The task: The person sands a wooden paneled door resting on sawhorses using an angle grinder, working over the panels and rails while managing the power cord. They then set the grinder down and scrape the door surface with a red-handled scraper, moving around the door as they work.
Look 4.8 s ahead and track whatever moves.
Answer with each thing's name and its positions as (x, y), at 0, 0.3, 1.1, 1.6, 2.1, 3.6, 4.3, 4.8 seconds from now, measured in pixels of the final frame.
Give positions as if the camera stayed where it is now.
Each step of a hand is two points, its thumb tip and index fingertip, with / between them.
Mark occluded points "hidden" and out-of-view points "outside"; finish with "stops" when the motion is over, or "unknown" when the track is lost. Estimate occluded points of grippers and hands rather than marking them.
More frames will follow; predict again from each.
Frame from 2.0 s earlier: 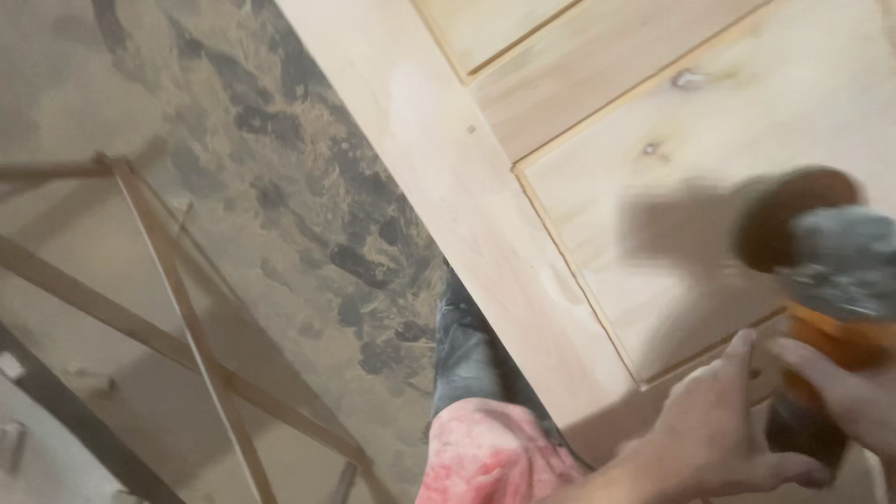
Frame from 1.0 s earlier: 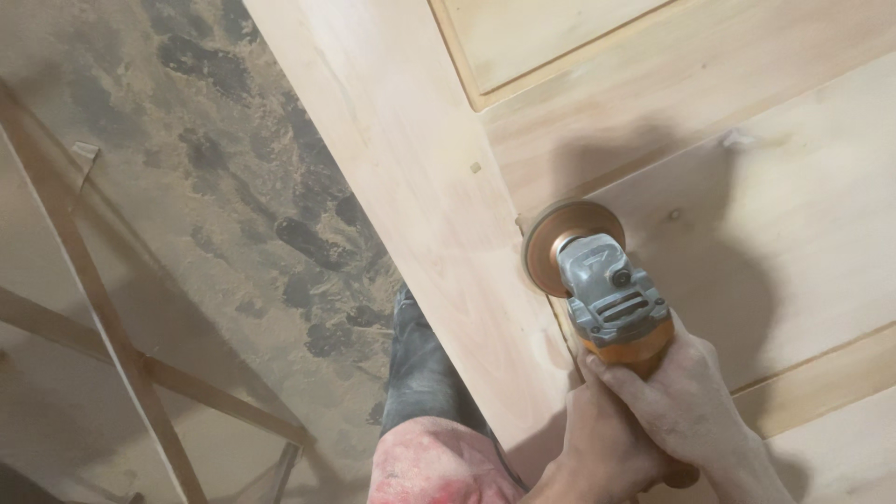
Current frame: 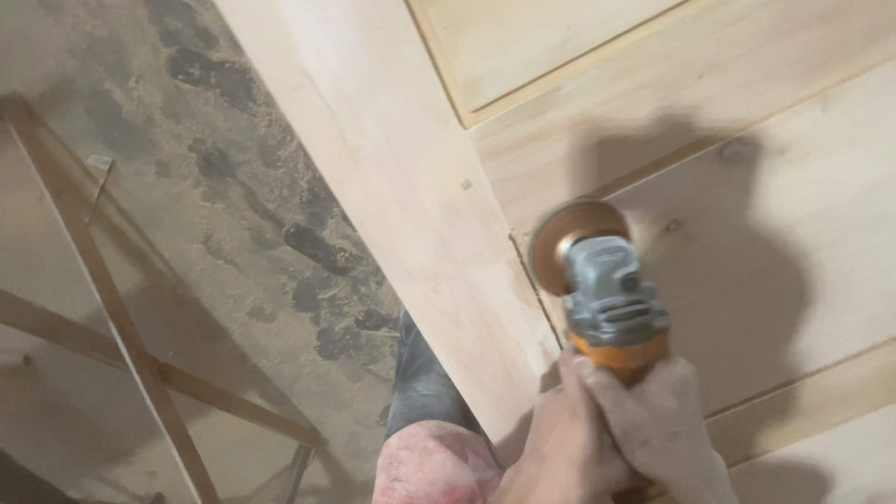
orange and grey angle grinder: (616, 325) (663, 323) (601, 356) (409, 347) (526, 502) (478, 394) (469, 370) outside
left hand: (652, 438)/(593, 350) (676, 453)/(613, 338) (605, 488)/(556, 366) (441, 475)/(434, 422) outside/(468, 485) outside/(439, 440) (437, 503)/(471, 419) outside
right hand: (588, 368)/(595, 351) (624, 356)/(630, 344) (568, 383)/(573, 363) (400, 390)/(434, 362) (496, 495)/(505, 478) (465, 411)/(485, 401) (459, 400)/(468, 386) outside

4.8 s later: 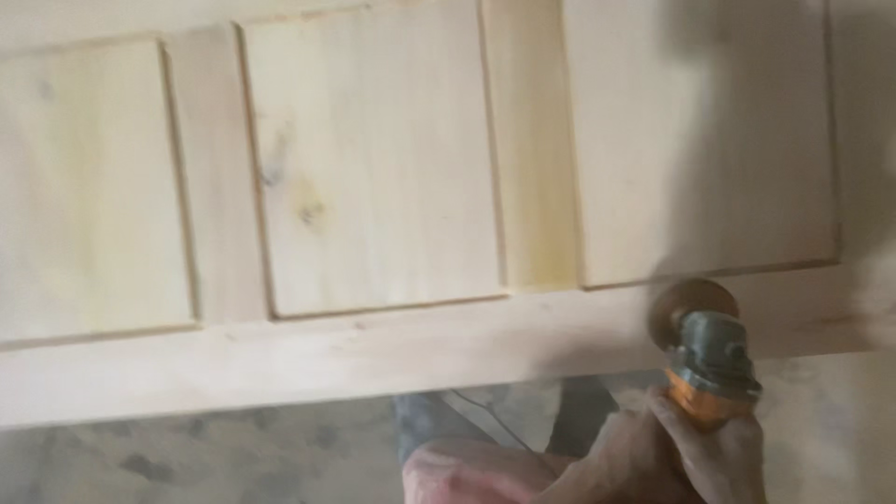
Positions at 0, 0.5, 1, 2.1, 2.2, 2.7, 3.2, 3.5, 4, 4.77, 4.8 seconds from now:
orange and grey angle grinder: (711, 378) outside outside outside outside (762, 144) (626, 226) (610, 58) outside (736, 211) (733, 189)
black power cord: (497, 420) (647, 441) outside (839, 318) (789, 309) (737, 301) stops
left hand: (718, 476)/(701, 412) outside outside outside (885, 313)/(879, 326) outside/(824, 158) (734, 135)/(680, 157) outside/(653, 70) outside/(637, 6) (823, 114)/(766, 133) (829, 98)/(768, 118)
right hand: (664, 401)/(689, 378) (807, 432)/(806, 395) outside outside outside (790, 174)/(757, 139) (672, 231)/(618, 193) (648, 66)/(622, 43) outside (785, 205)/(740, 175) (789, 190)/(742, 162)

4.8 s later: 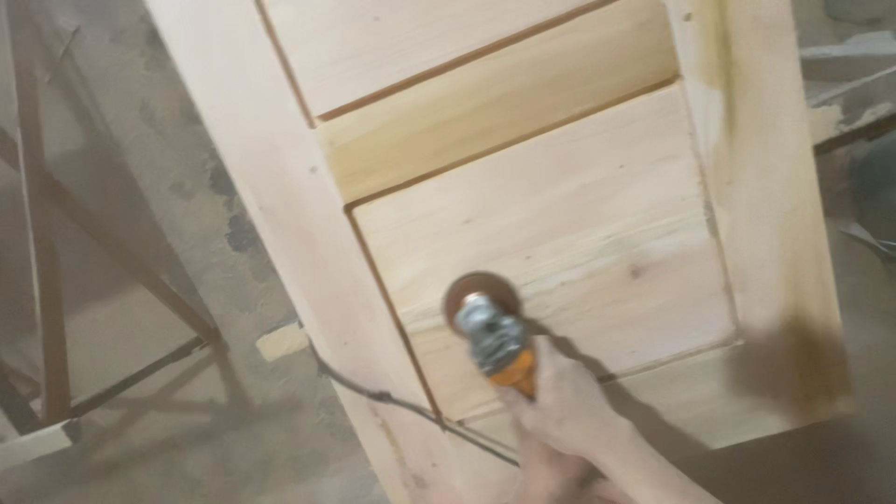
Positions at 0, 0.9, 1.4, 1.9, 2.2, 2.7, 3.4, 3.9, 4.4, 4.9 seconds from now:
orange and grey angle grinder: (501, 350) (556, 317) (512, 371) (727, 316) (617, 360) (496, 420) (536, 421) (509, 349) (549, 418) (705, 403)
left hand: (596, 400)/(574, 361) (601, 426)/(546, 343) (574, 450)/(557, 404) (721, 444)/(682, 330) (644, 482)/(583, 377) (577, 496)/(548, 449) (619, 500)/(591, 453) (600, 431)/(562, 365) (635, 467)/(593, 419) outside/(700, 424)
right hand: (505, 390)/(527, 349) (535, 348)/(570, 315) (501, 400)/(533, 364) (696, 321)/(714, 308) (588, 377)/(608, 363) (492, 461)/(516, 415) (526, 461)/(534, 431) (503, 388)/(506, 345) (542, 460)/(544, 414) (682, 430)/(698, 407)

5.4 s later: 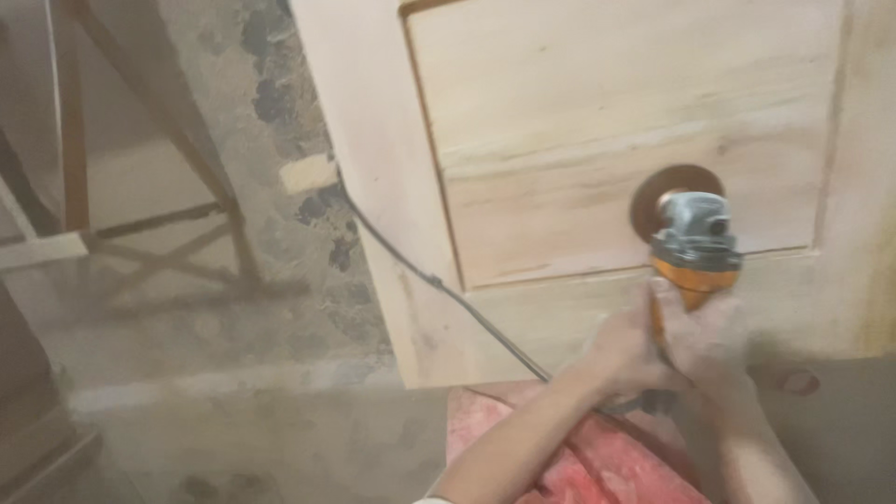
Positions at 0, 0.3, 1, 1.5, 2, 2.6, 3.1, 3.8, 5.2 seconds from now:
orange and grey angle grinder: (694, 259) (555, 273) (483, 320) (351, 130) (335, 75) (410, 353) (382, 299) (404, 362) (410, 357)
black power cord: (441, 287) (417, 313) (307, 365) outside stops
left hand: (698, 384)/(656, 281) (518, 386)/(503, 335) (315, 347)/(307, 341) (202, 234)/(246, 107) (265, 164)/(303, 107) (308, 381)/(387, 339) (289, 320)/(338, 284) (307, 375)/(382, 344) (309, 368)/(386, 333)
right hand: (662, 282)/(678, 277) (538, 296)/(561, 274) (449, 328)/(479, 305) (291, 134)/(319, 137) (283, 77)/(332, 123) (400, 338)/(402, 343) (362, 280)/(366, 302) (399, 348)/(405, 356) (406, 335)/(403, 337)

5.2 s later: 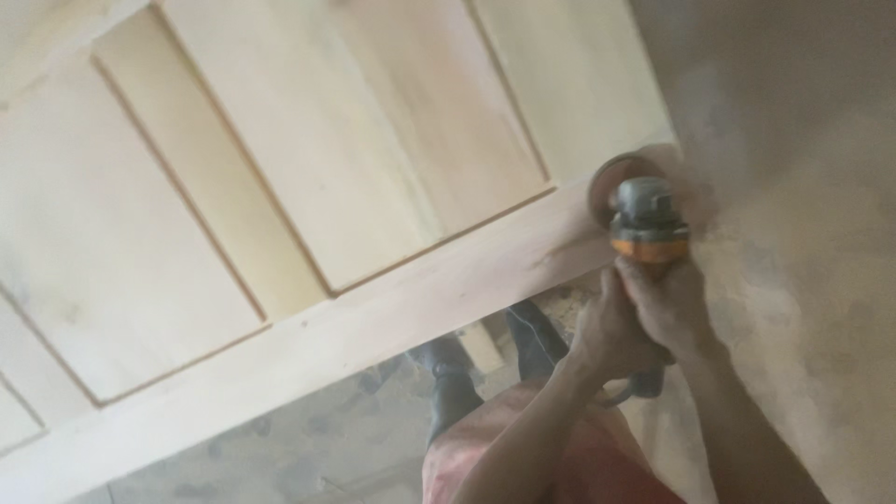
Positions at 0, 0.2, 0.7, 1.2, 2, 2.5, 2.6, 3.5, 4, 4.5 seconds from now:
orange and grey angle grinder: (648, 238) (528, 288) (242, 380) (103, 459) outside outside outside outside outside outside
left hand: (676, 351)/(626, 268) (583, 382)/(529, 312) (314, 456)/(256, 386) outside/(146, 452) outside outside outside outside outside outside
right hand: (615, 251)/(625, 250) (506, 315)/(515, 308) (216, 412)/(248, 379) (71, 496)/(85, 461) outside/(42, 493) outside outside outside outside outside

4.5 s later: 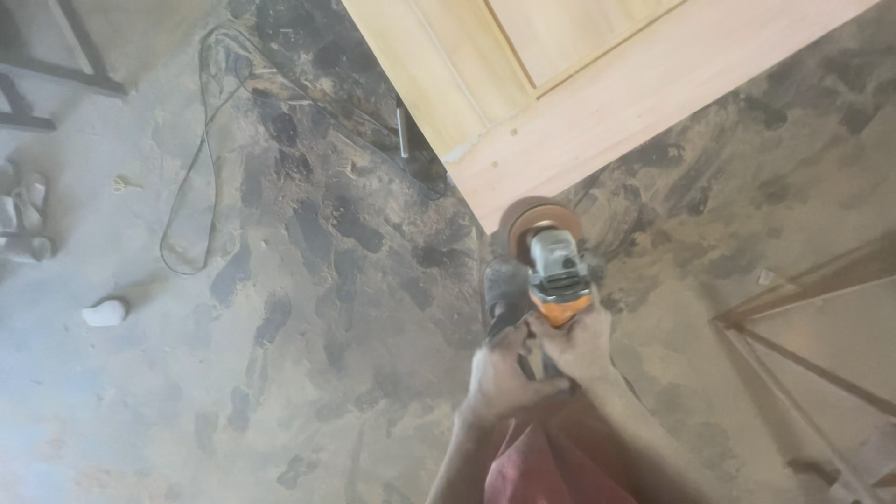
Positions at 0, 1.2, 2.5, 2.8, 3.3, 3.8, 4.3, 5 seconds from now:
orange and grey angle grinder: (559, 287) (683, 197) outside outside outside outside hidden hidden
left hand: (551, 366)/(536, 327) (575, 198)/(577, 188) outside outside outside outside outside outside
right hand: (534, 315)/(553, 287) (654, 218)/(666, 205) outside outside outside outside unknown

